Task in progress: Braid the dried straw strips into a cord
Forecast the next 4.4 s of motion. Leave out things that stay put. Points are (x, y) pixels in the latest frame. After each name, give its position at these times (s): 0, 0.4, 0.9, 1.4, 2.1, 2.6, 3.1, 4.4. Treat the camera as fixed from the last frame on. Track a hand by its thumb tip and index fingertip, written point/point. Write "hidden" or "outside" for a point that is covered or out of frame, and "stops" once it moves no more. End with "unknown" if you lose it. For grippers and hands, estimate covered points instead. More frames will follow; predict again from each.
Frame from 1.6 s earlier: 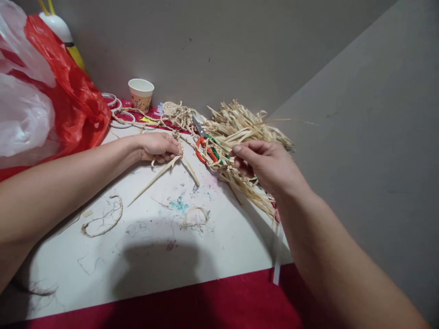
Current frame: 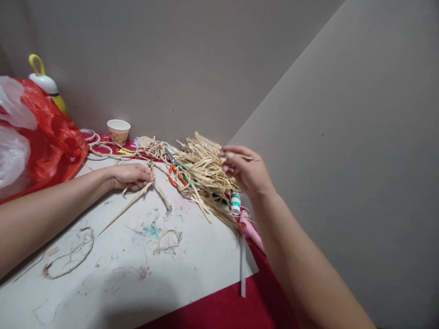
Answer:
long dried straw strip: (214, 166) (186, 186) (186, 206) (188, 211) (172, 207) (168, 218) (177, 209) (182, 213)
right hand: (227, 155)/(224, 150) (212, 180)/(211, 180) (179, 178)/(181, 183) (161, 182)/(165, 184) (156, 187)/(162, 188) (158, 188)/(160, 193) (157, 189)/(161, 192) (156, 190)/(159, 190)

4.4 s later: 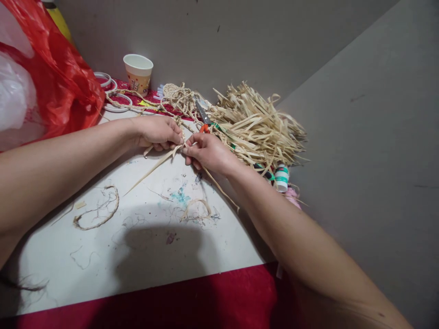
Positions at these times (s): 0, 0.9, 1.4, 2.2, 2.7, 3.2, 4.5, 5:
partly braided straw cord: (182, 143) (180, 141) (182, 141) (182, 143) (183, 142) (183, 141) (194, 144) (195, 157)
long dried straw strip: (213, 181) (231, 163) (204, 165) (210, 174) (214, 180) (224, 172) (229, 172) (217, 179)
right hand: (181, 150)/(186, 150) (212, 135)/(213, 132) (183, 147)/(189, 145) (187, 147)/(186, 152) (182, 147)/(188, 148) (181, 145)/(186, 149) (182, 138)/(191, 146) (183, 144)/(189, 149)

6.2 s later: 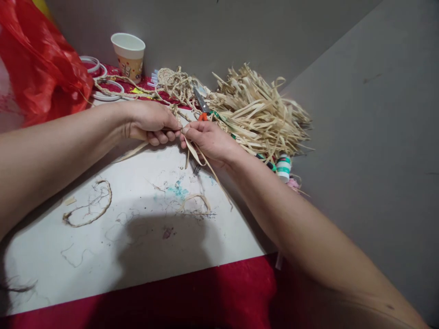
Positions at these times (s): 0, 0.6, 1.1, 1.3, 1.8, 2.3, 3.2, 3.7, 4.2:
long dried straw strip: (211, 168) (225, 165) (225, 171) (219, 172) (195, 156) (202, 189) (181, 185) (168, 164) (162, 162)
left hand: (190, 137)/(184, 145) (190, 134)/(179, 146) (182, 139)/(176, 141) (182, 141)/(178, 143) (179, 143)/(178, 141) (184, 136)/(182, 136) (193, 132)/(188, 129) (191, 130)/(183, 127) (191, 131)/(180, 129)
right hand: (182, 131)/(182, 139) (182, 135)/(184, 141) (182, 136)/(186, 141) (184, 137)/(189, 140) (187, 136)/(187, 142) (184, 141)/(183, 149) (181, 149)/(185, 129) (208, 106)/(208, 119) (182, 125)/(196, 135)

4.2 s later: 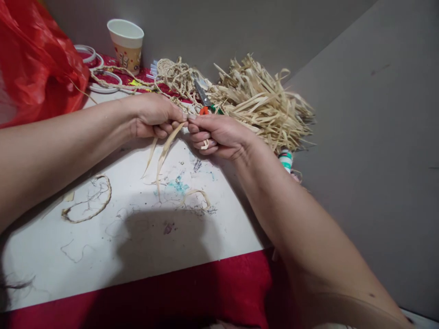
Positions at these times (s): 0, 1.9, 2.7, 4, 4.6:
long dried straw strip: (163, 157) (161, 160) (146, 153) (151, 157) (141, 152)
left hand: (192, 124)/(181, 122) (187, 121)/(185, 127) (184, 133)/(181, 140) (186, 132)/(176, 133) (187, 129)/(177, 132)
right hand: (183, 118)/(197, 129) (187, 126)/(192, 130) (185, 136)/(190, 144) (181, 139)/(178, 153) (184, 122)/(192, 136)

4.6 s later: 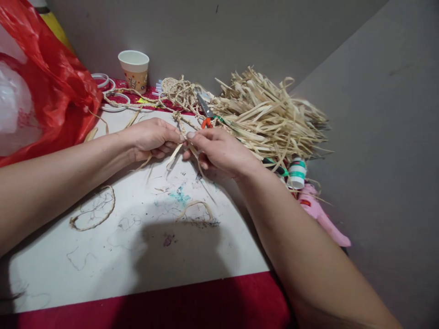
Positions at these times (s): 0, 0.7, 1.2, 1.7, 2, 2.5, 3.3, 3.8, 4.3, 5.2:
partly braided straw cord: (183, 134) (183, 137) (183, 138) (183, 134) (179, 135) (178, 137) (173, 131) (177, 131) (177, 132) (175, 129)
long dried straw strip: (144, 164) (186, 177) (189, 171) (191, 181) (187, 176) (187, 177) (181, 176) stops
curved dried straw strip: hidden hidden hidden hidden hidden hidden hidden (320, 71) (347, 64) (344, 26)
left hand: (187, 142)/(178, 145) (179, 147)/(174, 154) (178, 172)/(181, 164) (181, 139)/(183, 148) (182, 146)/(183, 152) (183, 143)/(181, 153) (180, 142)/(174, 152) (182, 142)/(177, 151) stops
right hand: (184, 136)/(192, 149) (185, 146)/(191, 151) (182, 146)/(198, 149) (185, 143)/(189, 148) (181, 144)/(184, 150) (179, 144)/(181, 154) (327, 52)/(314, 63) (313, 88)/(308, 94) (341, 86)/(358, 59) (341, 50)/(337, 54)

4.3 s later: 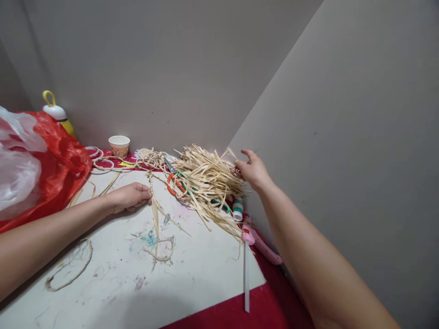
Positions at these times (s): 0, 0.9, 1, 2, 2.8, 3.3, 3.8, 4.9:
dried straw strip: hidden (231, 144) (236, 144) (230, 165) (234, 166) (243, 158) (192, 211) (169, 211)
curved dried straw strip: (233, 154) (227, 138) (233, 136) (230, 145) (231, 150) (217, 154) stops
right hand: (235, 163)/(239, 150) (232, 145)/(232, 146) (236, 144)/(236, 145) (239, 154)/(233, 152) (230, 160)/(231, 159) (245, 149)/(240, 147) (171, 189)/(171, 191) (160, 196)/(165, 200)

